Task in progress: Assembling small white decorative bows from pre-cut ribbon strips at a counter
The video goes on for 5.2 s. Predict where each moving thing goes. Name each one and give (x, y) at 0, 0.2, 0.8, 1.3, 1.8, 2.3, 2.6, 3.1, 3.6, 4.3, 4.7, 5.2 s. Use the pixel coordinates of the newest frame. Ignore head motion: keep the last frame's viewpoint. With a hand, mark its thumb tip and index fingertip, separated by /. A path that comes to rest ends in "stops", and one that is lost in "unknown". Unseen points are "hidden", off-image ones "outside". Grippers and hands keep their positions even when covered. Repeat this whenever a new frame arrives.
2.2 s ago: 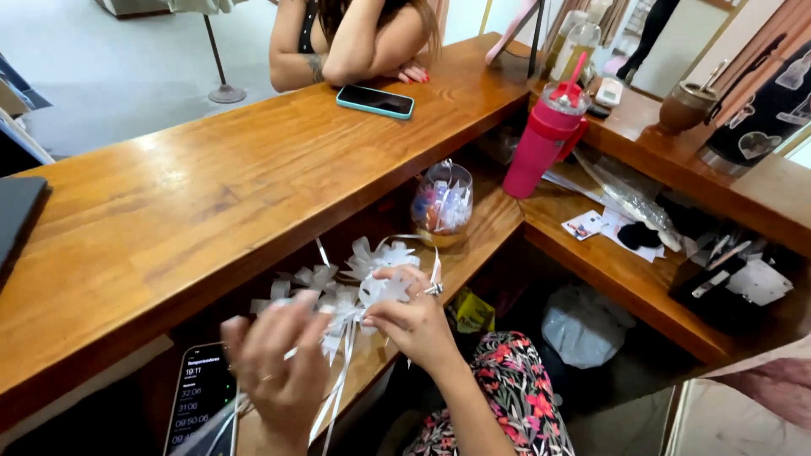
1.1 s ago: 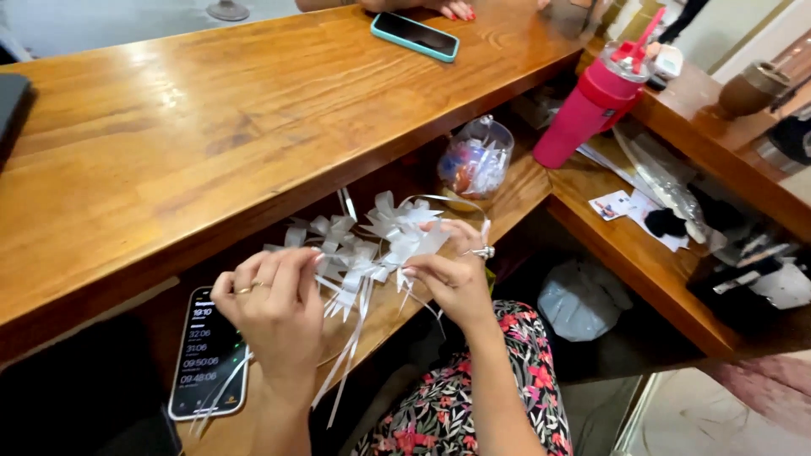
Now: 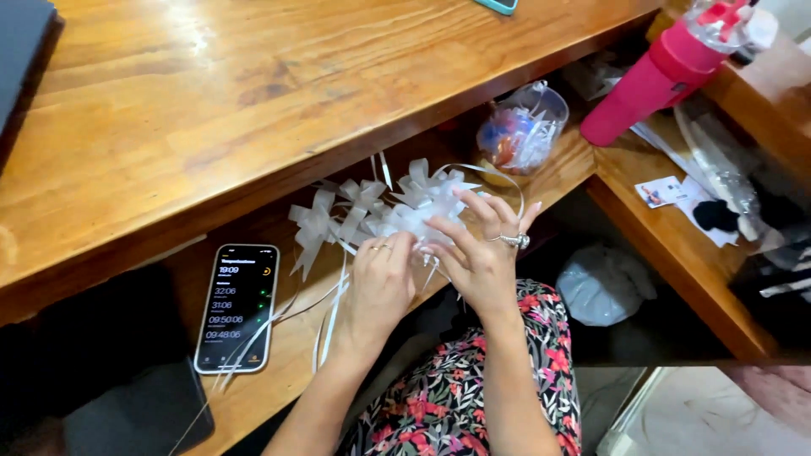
white ribbon pull bow: (424, 225) (422, 222) (418, 248) (533, 226) (453, 202) (460, 202) (426, 170) (463, 168) stops
white ribbon pull bow: (393, 233) (393, 233) (393, 233) (393, 233) (393, 233) (394, 229) (383, 176) (396, 171) (383, 182) (365, 197) (429, 196) (470, 205)
white ribbon pull bow: hidden hidden hidden (448, 235) (448, 235) (432, 225) (399, 181) (421, 175) (416, 173) hidden hidden hidden
white ribbon pull bow: (313, 225) (313, 225) (313, 225) (313, 225) (313, 225) (313, 225) (332, 174) (342, 176) (335, 184) hidden hidden (360, 176)
white ribbon pull bow: (361, 203) (361, 203) (361, 203) (361, 203) (361, 203) (376, 197) (374, 156) (405, 156) (407, 157) (425, 163) stops
white ribbon pull bow: (428, 187) (428, 187) (428, 187) (428, 187) (428, 187) (428, 187) (420, 142) (440, 141) stops
left hand: (410, 251)/(417, 245) (399, 240)/(405, 237) (412, 259)/(419, 256) (385, 269)/(375, 280) (363, 255)/(357, 220) (405, 271)/(387, 214) (385, 196)/(388, 149) (383, 212)/(376, 157) (399, 199)/(395, 180) (359, 217)/(353, 187) (387, 168)/(391, 162) (438, 230)/(458, 196)
right hand: (421, 243)/(426, 223) (493, 234)/(529, 190) (441, 272)/(442, 236) (507, 228)/(532, 204) (453, 199)/(428, 188) (423, 252)/(440, 189) (403, 199)/(428, 177) (422, 212)/(424, 194) (671, 441)/(592, 430) (382, 227)/(398, 186) (456, 196)/(447, 202) (489, 205)/(482, 194)

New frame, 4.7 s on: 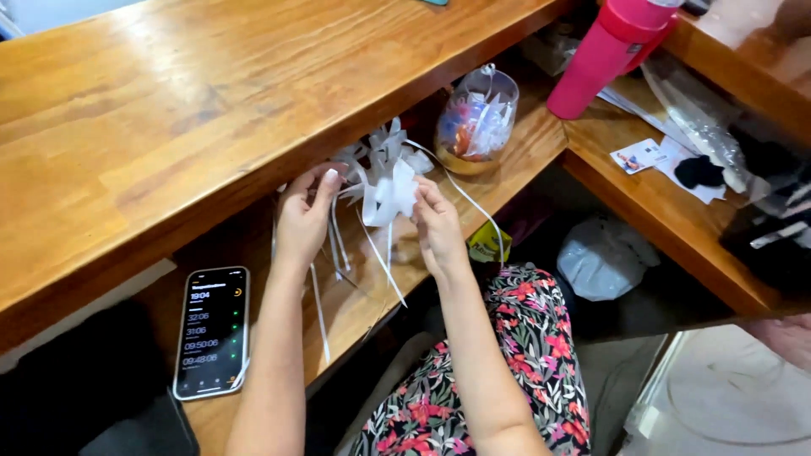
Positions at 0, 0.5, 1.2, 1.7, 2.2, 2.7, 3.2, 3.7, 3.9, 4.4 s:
white ribbon pull bow: (388, 194) (427, 196) (411, 192) (404, 179) (405, 202) (395, 208) (410, 218) (448, 204) (444, 202) (440, 205)
left hand: (335, 172)/(341, 166) (395, 226)/(409, 189) (391, 218)/(413, 201) (382, 195)/(393, 183) (394, 226)/(405, 203) (412, 216)/(403, 192) (421, 232)/(416, 209) (429, 257)/(424, 210) (437, 250)/(416, 216) (432, 226)/(410, 216)
right hand: (413, 190)/(406, 197) (442, 194)/(434, 184) (430, 191)/(428, 203) (420, 212)/(428, 201) (427, 203)/(428, 201) (414, 202)/(419, 200) (439, 198)/(436, 205) (474, 194)/(464, 199) (472, 193)/(462, 199) (471, 198)/(463, 205)

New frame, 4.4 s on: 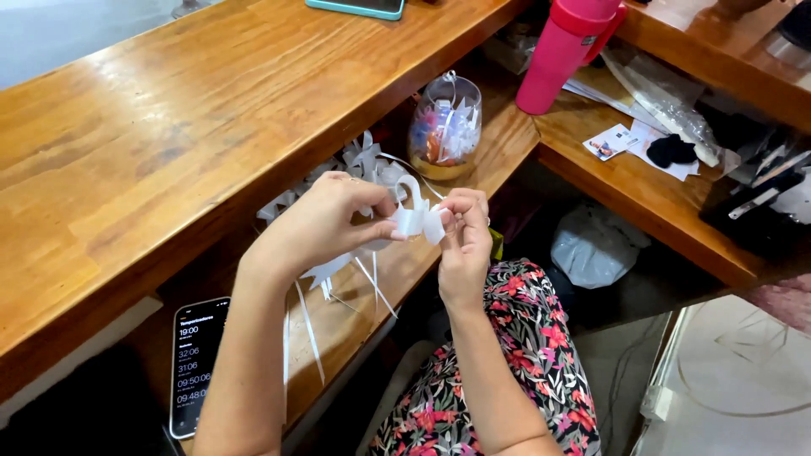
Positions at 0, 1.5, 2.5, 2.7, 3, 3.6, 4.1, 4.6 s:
white ribbon pull bow: (413, 218) (420, 217) (404, 228) (395, 226) (417, 218) (390, 213) (381, 206) (399, 224)
left hand: (409, 239)/(387, 231) (440, 256)/(425, 211) (394, 235)/(387, 237) (406, 247)/(400, 223) (421, 227)/(414, 227) (376, 224)/(375, 228) (394, 187)/(386, 190) (395, 233)/(393, 237)
right hand: (444, 207)/(437, 214) (434, 209)/(436, 210) (465, 198)/(465, 207) (455, 204)/(456, 209) (442, 204)/(446, 209) (506, 183)/(496, 175) (359, 226)/(356, 236) (433, 205)/(424, 197)

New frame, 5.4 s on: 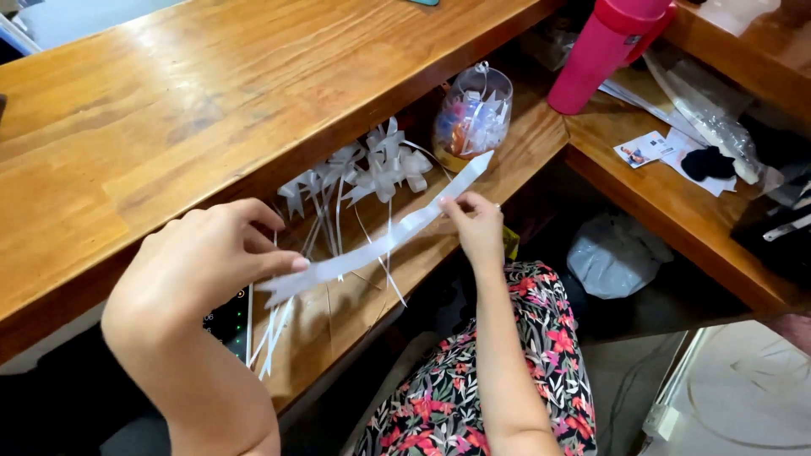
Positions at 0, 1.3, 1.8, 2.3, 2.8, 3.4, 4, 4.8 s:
white ribbon pull bow: (387, 242) (351, 277) stops
white ribbon pull bow: (376, 181) (394, 177) (410, 202) (411, 206) (399, 185) (407, 198) (405, 198) (415, 197)
left hand: (308, 261)/(280, 241) (369, 186)/(370, 169) (397, 212)/(420, 164) (396, 205)/(403, 195) (381, 188)/(382, 187) (384, 203)/(386, 198) (386, 200)/(385, 198) (397, 204)/(398, 198)
right hand: (443, 199)/(444, 214) (415, 187)/(418, 176) (419, 200)/(420, 182) (431, 196)/(428, 190) (428, 200)/(439, 194) (416, 202)/(427, 197) (411, 207)/(425, 200) (422, 209)/(439, 207)

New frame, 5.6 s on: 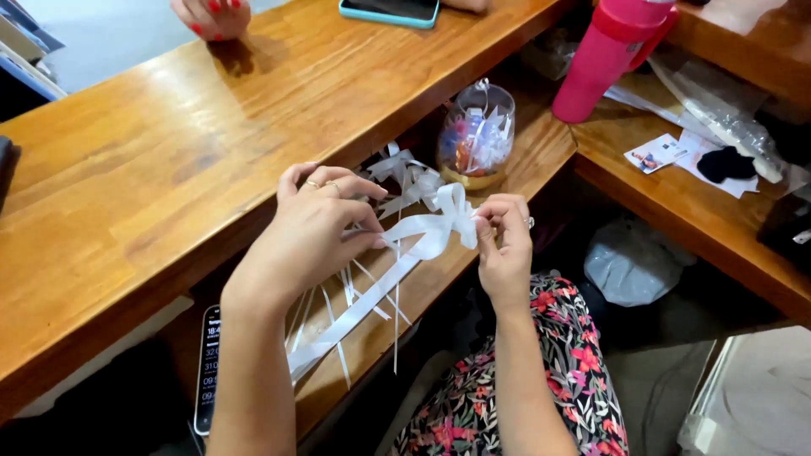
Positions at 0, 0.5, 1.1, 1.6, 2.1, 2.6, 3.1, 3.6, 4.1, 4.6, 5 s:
white ribbon pull bow: (444, 219) (435, 231) (442, 226) (437, 236) (436, 240) (419, 242) (426, 236) (440, 237) (449, 236) (433, 238) (423, 249)
left hand: (378, 245)/(370, 240) (428, 287)/(414, 208) (411, 232)/(408, 242) (411, 276)/(407, 212) (434, 254)/(436, 214) (407, 255)/(405, 245) (449, 283)/(437, 213) (432, 249)/(420, 260) (433, 249)/(423, 259) (428, 252)/(421, 260) (418, 280)/(409, 281)
right hand: (478, 213)/(478, 219) (459, 221)/(459, 226) (474, 218)/(476, 222) (480, 218)/(479, 222) (454, 228)/(460, 232) (477, 215)/(475, 224) (459, 224)/(463, 233) (462, 224)/(467, 233) (466, 226)/(464, 209) (488, 213)/(479, 220) (505, 210)/(498, 206)

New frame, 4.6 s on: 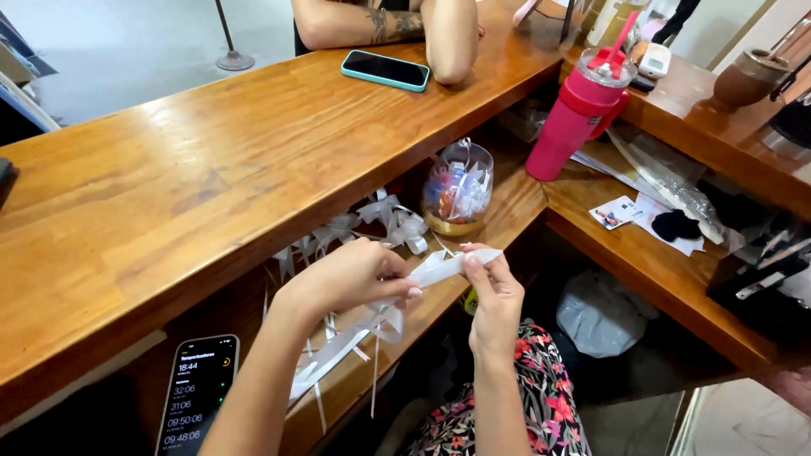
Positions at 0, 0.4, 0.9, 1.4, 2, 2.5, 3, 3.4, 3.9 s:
white ribbon pull bow: (407, 229) (407, 229) (407, 229) (407, 229) (407, 229) (407, 229) (399, 233) (403, 232) (432, 201)
white ribbon pull bow: (418, 276) (408, 287) (407, 285) (416, 283) (378, 317) (384, 310) (366, 327) stops
left hand: (411, 290)/(404, 298) (400, 316)/(392, 317) (397, 300)/(377, 305) (390, 319)/(384, 313) (329, 370)/(324, 368) (366, 323)/(371, 307) (379, 275)/(379, 271) (393, 244)/(395, 242) (391, 260)/(394, 235)
right hand: (468, 256)/(460, 263) (483, 254)/(477, 250) (413, 264)/(412, 252) (458, 249)/(456, 245) (434, 265)/(441, 283) (429, 265)/(450, 271) (414, 244)/(417, 242) (413, 244)/(418, 235) (458, 197)/(450, 199)

